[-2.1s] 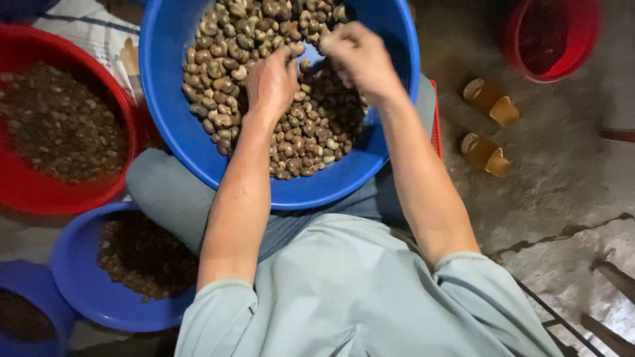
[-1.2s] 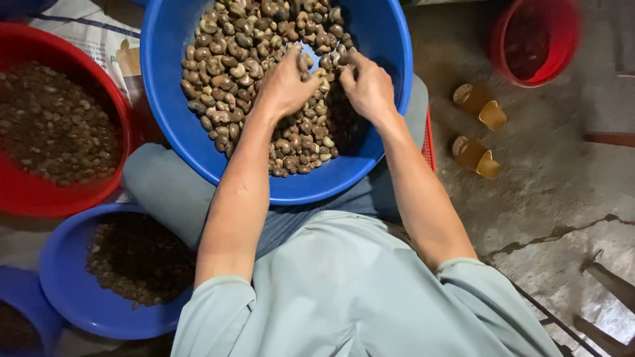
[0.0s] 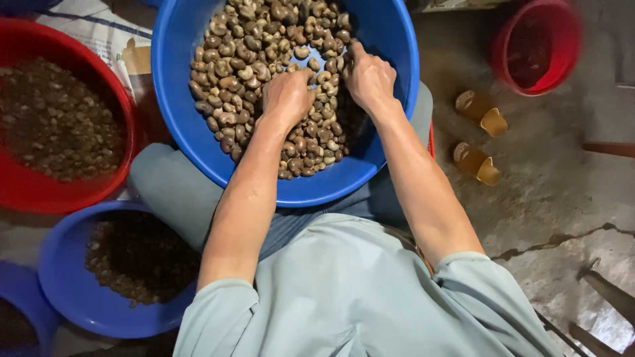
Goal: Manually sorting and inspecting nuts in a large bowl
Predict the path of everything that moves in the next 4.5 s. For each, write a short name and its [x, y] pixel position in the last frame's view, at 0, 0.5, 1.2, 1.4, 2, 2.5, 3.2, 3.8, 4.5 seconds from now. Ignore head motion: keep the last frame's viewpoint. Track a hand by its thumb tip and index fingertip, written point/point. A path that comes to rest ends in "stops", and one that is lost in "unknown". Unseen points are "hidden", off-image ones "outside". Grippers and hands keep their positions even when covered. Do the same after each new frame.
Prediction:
handful of cashew nuts: hidden hidden hidden hidden [342, 54] [352, 53] [371, 52] [346, 90] [324, 124]
small handful of cashew nuts: hidden hidden [318, 70] [303, 61] [298, 63] [299, 64] [304, 68] [292, 60] hidden
left hand: [316, 96]/[310, 74] [313, 73]/[307, 51] [321, 78]/[320, 63] [319, 59]/[312, 58] [296, 49]/[314, 43] [298, 40]/[302, 44] [307, 78]/[307, 62] [297, 62]/[299, 56] [295, 46]/[306, 59]
right hand: [356, 72]/[355, 51] [340, 55]/[349, 55] [338, 67]/[332, 64] [340, 50]/[340, 37] [335, 32]/[338, 38] [320, 64]/[331, 36] [373, 20]/[362, 28] [316, 51]/[319, 42] [322, 104]/[304, 112]

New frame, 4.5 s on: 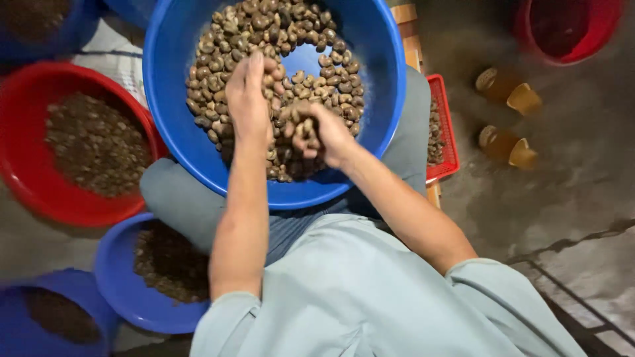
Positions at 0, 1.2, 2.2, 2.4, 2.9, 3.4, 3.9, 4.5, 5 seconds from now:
handful of cashew nuts: [305, 127] [475, 127] [426, 153] hidden hidden hidden hidden hidden hidden
left hand: [257, 57]/[274, 67] [334, 113]/[320, 82] [348, 86]/[341, 63] [358, 110]/[355, 86] [318, 139]/[324, 123] [287, 116]/[285, 108] [278, 103]/[273, 85] [260, 108]/[274, 95] [263, 106]/[276, 98]
right hand: [300, 109]/[283, 118] [498, 104]/[473, 108] [429, 134]/[428, 131] [440, 119]/[440, 112] [328, 92]/[326, 64] [327, 84]/[321, 68] [319, 62]/[326, 55] [294, 82]/[286, 59] [339, 99]/[315, 64]

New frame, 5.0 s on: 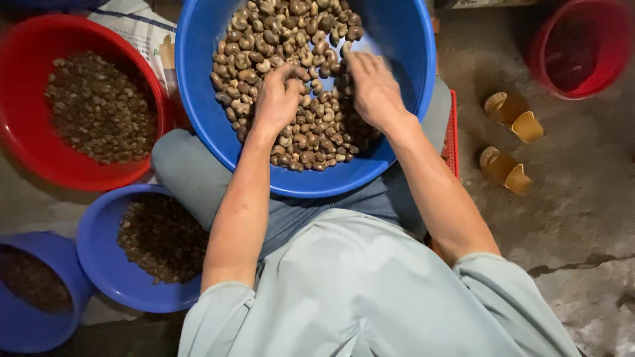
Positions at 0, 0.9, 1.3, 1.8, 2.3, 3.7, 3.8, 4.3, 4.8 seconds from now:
handful of cashew nuts: hidden hidden hidden hidden [368, 36] hidden hidden [360, 50] [360, 48]
left hand: [294, 83]/[308, 78] [311, 73]/[319, 63] [322, 79]/[319, 70] [325, 63]/[324, 67] [311, 33]/[319, 45] [322, 58]/[323, 62] [322, 59]/[324, 60] [324, 60]/[324, 58] [324, 79]/[328, 64]
right hand: [367, 90]/[349, 51] [368, 70]/[366, 62] [351, 50]/[351, 39] [351, 44]/[358, 34] [364, 7]/[367, 15] [346, 60]/[338, 39] [341, 58]/[346, 46] [359, 27]/[359, 33] [359, 29]/[354, 41]

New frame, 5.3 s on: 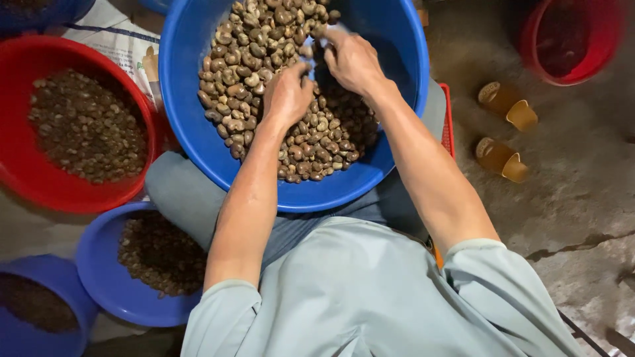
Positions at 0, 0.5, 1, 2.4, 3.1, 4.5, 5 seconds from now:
handful of cashew nuts: hidden hidden hidden hidden hidden [424, 131] [471, 146]
left hand: [310, 81]/[309, 68] [298, 66]/[292, 43] [298, 64]/[294, 50] [275, 127]/[273, 105] [275, 124]/[278, 111] [329, 136]/[327, 116] [313, 140]/[310, 125]
right hand: [331, 50]/[318, 34] [344, 39]/[338, 22] [338, 39]/[346, 22] [313, 105]/[311, 102] [319, 117]/[325, 106] [439, 98]/[410, 109] [498, 123]/[490, 126]

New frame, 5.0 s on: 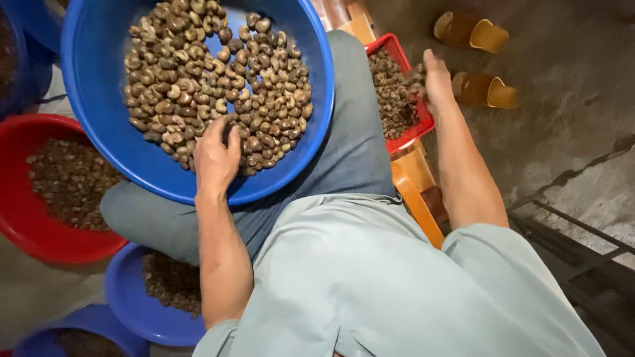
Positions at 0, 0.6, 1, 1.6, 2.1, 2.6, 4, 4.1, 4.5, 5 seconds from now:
left hand: [234, 129]/[230, 116] [231, 130]/[230, 129] [230, 131]/[226, 120] [210, 118]/[217, 117] [201, 93]/[199, 87] [228, 121]/[214, 98] [176, 95]/[187, 98] [178, 93]/[187, 89] [153, 85]/[168, 95] [187, 94]/[193, 92]
right hand: [429, 49]/[431, 56] [271, 195]/[256, 193] outside/[246, 356] [280, 157]/[268, 155] [272, 157]/[264, 154] [240, 105]/[239, 96] [226, 80]/[212, 74] [216, 84]/[212, 67] [179, 94]/[182, 91] [247, 136]/[234, 107]

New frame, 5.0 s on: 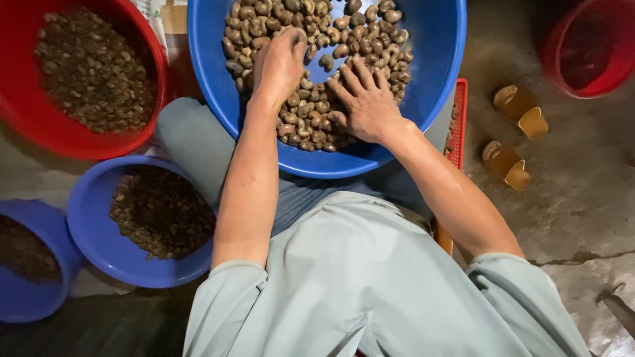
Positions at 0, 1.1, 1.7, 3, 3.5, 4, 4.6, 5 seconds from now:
left hand: [301, 45]/[306, 45] [314, 50]/[317, 65] [313, 44]/[309, 36] [305, 44]/[302, 32] [315, 62]/[315, 38] [329, 72]/[323, 63] [302, 21]/[318, 20] [337, 27]/[347, 46]
right hand: [331, 113]/[329, 79] [345, 100]/[339, 65] [356, 85]/[359, 48] [342, 50]/[333, 40] [376, 26]/[372, 22] [403, 57]/[399, 47] [398, 54]/[397, 46] [334, 65]/[345, 45]

